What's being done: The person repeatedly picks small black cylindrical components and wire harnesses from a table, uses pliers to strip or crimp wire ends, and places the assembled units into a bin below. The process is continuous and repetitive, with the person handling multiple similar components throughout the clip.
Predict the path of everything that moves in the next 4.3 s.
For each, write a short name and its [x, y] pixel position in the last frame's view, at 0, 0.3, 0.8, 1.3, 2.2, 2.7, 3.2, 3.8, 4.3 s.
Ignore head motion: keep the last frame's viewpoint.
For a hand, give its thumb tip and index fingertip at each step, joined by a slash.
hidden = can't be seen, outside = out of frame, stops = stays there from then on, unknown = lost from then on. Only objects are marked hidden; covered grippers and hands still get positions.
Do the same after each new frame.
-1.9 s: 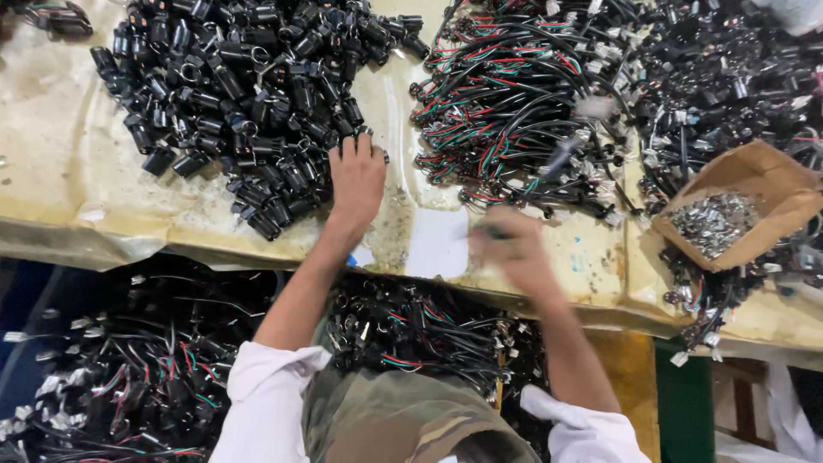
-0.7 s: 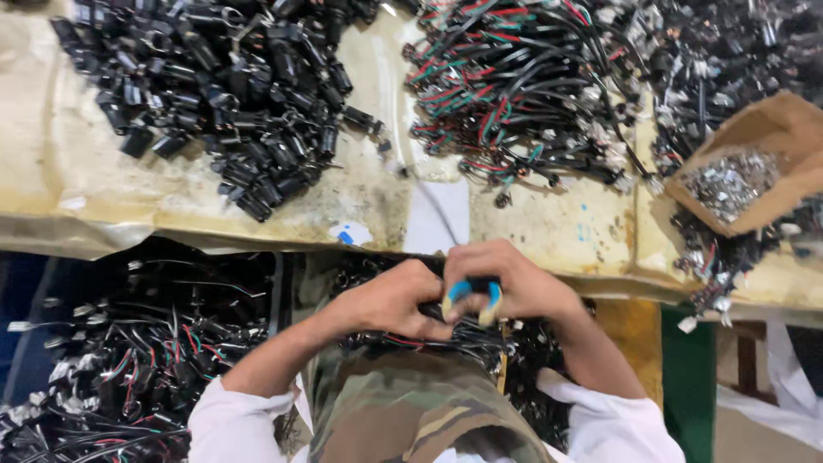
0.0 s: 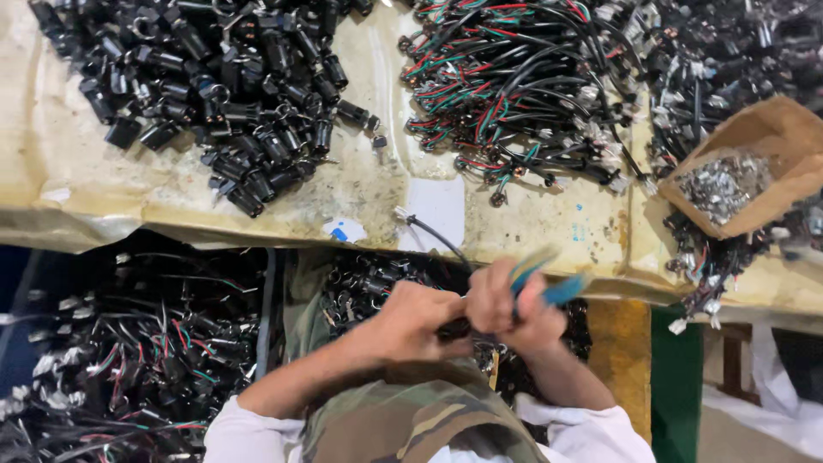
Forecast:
blue-handled pliers: [538, 288] [477, 159] [423, 228] [424, 237] [471, 299] [558, 301] [525, 197] [548, 155] [411, 219]
black wire harness: [444, 243] [448, 331] hidden hidden hidden hidden hidden hidden hidden
black cylindrical switch: [355, 116] [355, 116] [343, 112] [387, 198] [432, 307] [463, 338] [414, 337] hidden hidden
black wire harness: hidden hidden [439, 168] [439, 177] [412, 235] [448, 265] [470, 338] hidden hidden
black cylindrical switch: hidden hidden hidden hidden hidden hidden hidden [316, 135] [357, 242]
left hand: [463, 359]/[457, 337] [404, 356]/[433, 330] [349, 129]/[352, 103] [378, 185]/[403, 176] [443, 321]/[447, 299] [470, 353]/[459, 331] [421, 362]/[442, 337] [336, 150]/[323, 132] [392, 246]/[356, 208]
right hand: [544, 291]/[516, 307] [483, 179]/[493, 159] [425, 232]/[430, 220] [426, 250]/[428, 224] [444, 300]/[446, 285] [589, 325]/[527, 329] [499, 204]/[513, 188] [535, 147]/[541, 142] [418, 220]/[421, 204]

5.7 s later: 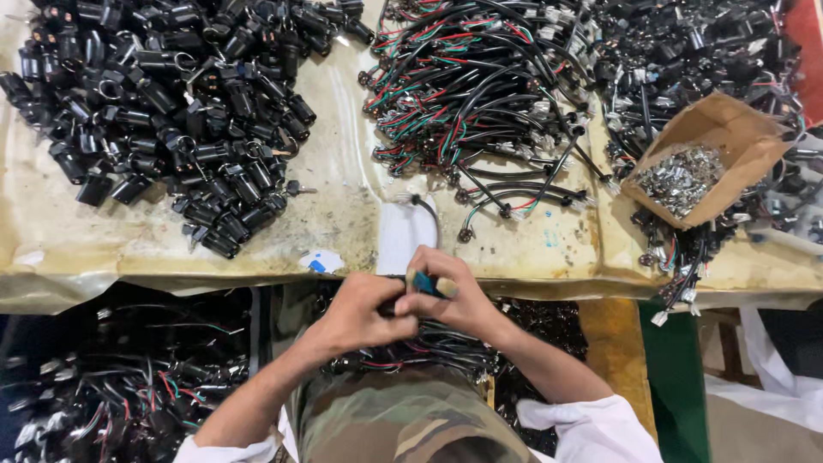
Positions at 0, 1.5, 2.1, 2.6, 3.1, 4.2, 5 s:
blue-handled pliers: [430, 286] [421, 234] [438, 242] [474, 304] [550, 303] [611, 159] [423, 231]
black cylindrical switch: hidden [241, 200] [344, 190] [420, 307] [432, 335] hidden hidden
black wire harness: hidden [474, 202] [484, 207] [458, 231] [421, 266] hidden hidden
black cylindrical switch: hidden hidden hidden hidden hidden [242, 191] [387, 253]
black wire harness: hidden hidden hidden hidden hidden [583, 126] [447, 163]
left hand: [414, 324]/[411, 307] [272, 213]/[258, 193] [356, 209]/[338, 183] [428, 323]/[429, 305] [441, 340]/[436, 324] [258, 208]/[258, 182] [412, 273]/[404, 248]
right hand: [398, 311]/[413, 287] [420, 241]/[430, 226] [431, 252]/[444, 239] [465, 304]/[469, 286] [542, 306]/[504, 317] [607, 136]/[597, 143] [426, 244]/[430, 224]

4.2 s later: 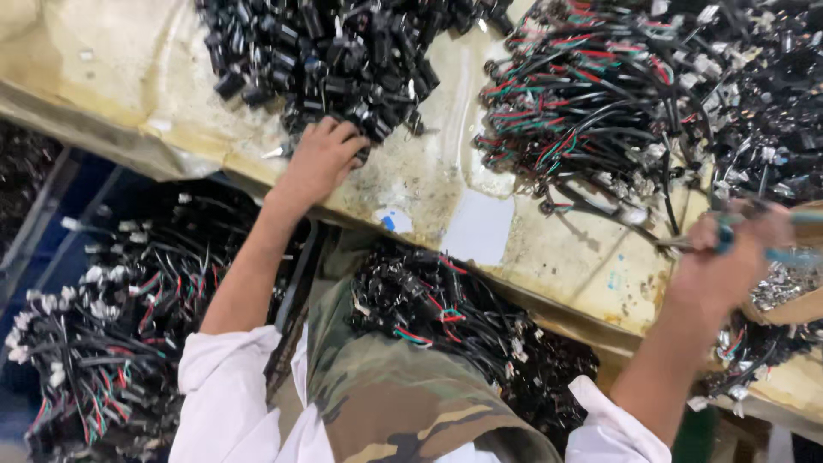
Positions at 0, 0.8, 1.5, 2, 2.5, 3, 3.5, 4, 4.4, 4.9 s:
blue-handled pliers: [733, 237] [499, 241] [628, 360] [618, 265] [524, 240] [516, 255] [533, 245] [528, 324] [640, 373] [621, 284]
black cylindrical switch: [352, 145] [471, 249] [478, 331] [439, 342] hidden hidden hidden hidden hidden hidden
black wire harness: [714, 193] [549, 183] [472, 262] [494, 317] hidden hidden hidden hidden hidden hidden
black cylindrical switch: hidden hidden hidden hidden hidden [423, 176] [471, 250] [473, 309] [484, 339] [459, 342]
black wire harness: hidden hidden hidden hidden [588, 242] [587, 247] [589, 228] [509, 249] [479, 267] [498, 283]
left hand: [360, 166]/[369, 142] [490, 276]/[488, 250] [490, 337]/[488, 323] [468, 368]/[481, 354] [336, 167]/[351, 147] [430, 188]/[422, 161] [487, 270]/[486, 250] [485, 343]/[492, 328] [497, 349]/[493, 333] [466, 366]/[472, 346]
right hand: [739, 212]/[723, 215] [498, 254]/[509, 236] [572, 338]/[558, 340] [590, 257]/[578, 265] [507, 243]/[523, 232] [515, 272]/[522, 248] [532, 258]/[540, 240] [495, 326]/[509, 316] [604, 377]/[571, 350] [599, 269]/[581, 275]

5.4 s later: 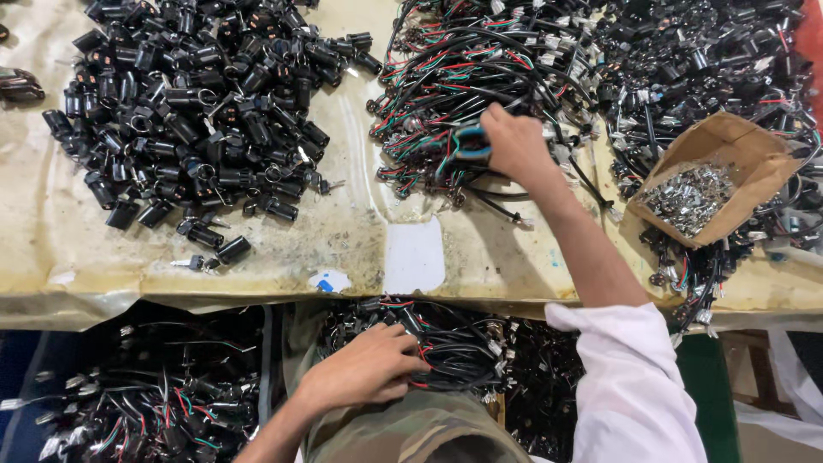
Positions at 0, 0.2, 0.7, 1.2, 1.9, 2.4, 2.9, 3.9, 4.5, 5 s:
blue-handled pliers: [469, 143] [467, 186] [492, 218] [483, 198] [498, 199] [499, 151] [436, 247] [447, 316] [528, 347] [364, 132]
bunch of wire harnesses: [482, 152] [481, 183] [490, 196] [490, 192] [490, 192] [490, 192] [490, 192] hidden hidden hidden
handful of black cylindrical switches: [354, 51] [354, 51] [354, 51] [362, 24] [354, 123] hidden hidden hidden hidden hidden
black cylindrical switch: hidden hidden hidden hidden hidden [373, 114] [368, 147] [411, 338] [448, 370] hidden
black wire harness: hidden hidden hidden hidden hidden hidden [517, 160] [417, 242] [468, 284] [443, 343]
left hand: [403, 391]/[424, 371] [402, 384]/[425, 364] [391, 398]/[420, 370] [404, 30]/outside [377, 131]/[353, 119] [389, 126]/[369, 118] [381, 168]/[362, 138] [422, 343]/[424, 326] [470, 385]/[453, 367] [395, 382]/[427, 348]
right hand: [496, 147]/[489, 131] [482, 198]/[487, 177] [516, 217]/[514, 205] [478, 189]/[491, 186] [473, 196]/[488, 184] [490, 147]/[507, 145] [429, 259]/[435, 243] [415, 330]/[426, 306] [528, 355]/[493, 359] [372, 148]/[386, 127]

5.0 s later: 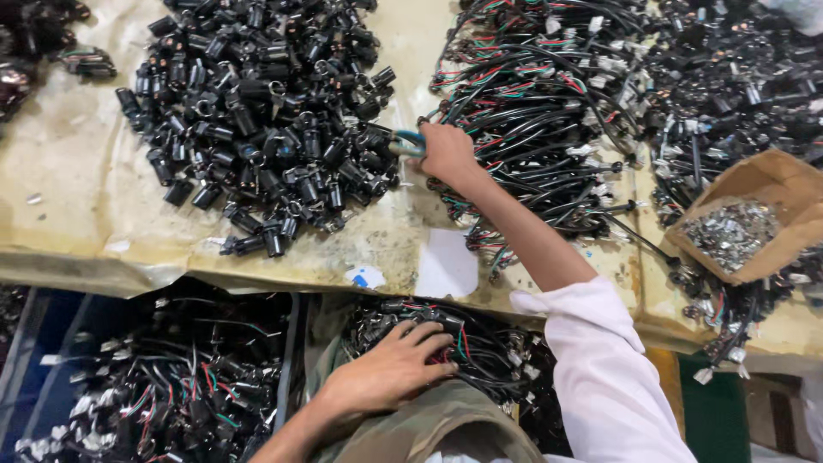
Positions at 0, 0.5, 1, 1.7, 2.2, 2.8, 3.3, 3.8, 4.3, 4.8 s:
blue-handled pliers: [409, 144] [535, 116] [436, 256] [480, 271] [514, 283] [515, 314] [460, 305] [550, 370] [518, 201] [440, 274]
black cylindrical switch: hidden hidden [376, 156] [421, 249] [407, 273] [421, 273] [424, 317] [458, 378] hidden hidden
black wire harness: [386, 131] [512, 99] [449, 223] [485, 238] [498, 222] [501, 261] [455, 243] [481, 297] [458, 335] hidden
left hand: [418, 387]/[453, 357] [354, 242]/[356, 213] [379, 174]/[378, 163] [427, 265]/[428, 240] [414, 288]/[421, 264] [430, 289]/[440, 274] [443, 338]/[433, 323] [480, 391]/[460, 374] [400, 376]/[434, 343] [341, 198]/[339, 174]
right hand: [414, 159]/[430, 141] [486, 132]/[498, 139] [428, 263]/[430, 234] [445, 280]/[437, 245] [481, 294]/[494, 286] [470, 311]/[482, 305] [428, 313]/[448, 297] [559, 385]/[519, 379] [500, 198]/[514, 192] [445, 280]/[446, 258]

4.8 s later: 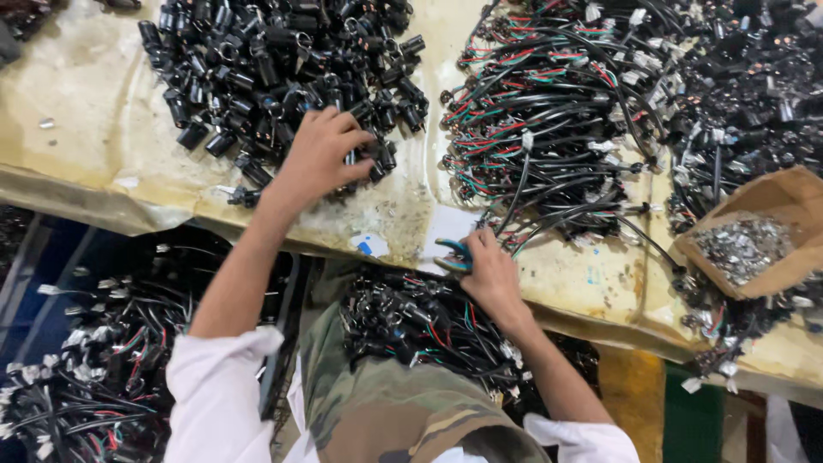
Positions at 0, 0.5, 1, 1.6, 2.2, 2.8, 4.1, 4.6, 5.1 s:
blue-handled pliers: [455, 256] [468, 257] [546, 303] [582, 338] [490, 169] [452, 252] [575, 341] [526, 215] [536, 179]
black cylindrical switch: [360, 152] [423, 218] [449, 289] [470, 351] hidden hidden hidden hidden hidden
black wire harness: [518, 190] [536, 187] [468, 251] [472, 266] [474, 329] hidden hidden hidden hidden
black cylindrical switch: hidden hidden hidden hidden hidden [417, 141] [473, 362] [327, 203] [417, 319]
black wire harness: hidden hidden hidden hidden hidden [515, 209] [510, 271] [423, 195] [504, 334]
left hand: [366, 165]/[368, 140] [422, 228]/[435, 204] [463, 307]/[467, 284] [476, 364]/[468, 347] [413, 380]/[446, 361] [416, 162]/[425, 136] [490, 380]/[470, 357] [368, 202]/[373, 178] [421, 334]/[443, 337]
right hand: [460, 263]/[464, 241] [468, 271]/[474, 248] [481, 281]/[493, 277] [595, 347]/[544, 345] [483, 185]/[502, 170] [451, 259]/[461, 237] [589, 363]/[541, 362] [524, 201]/[540, 198] [537, 181]/[549, 174]

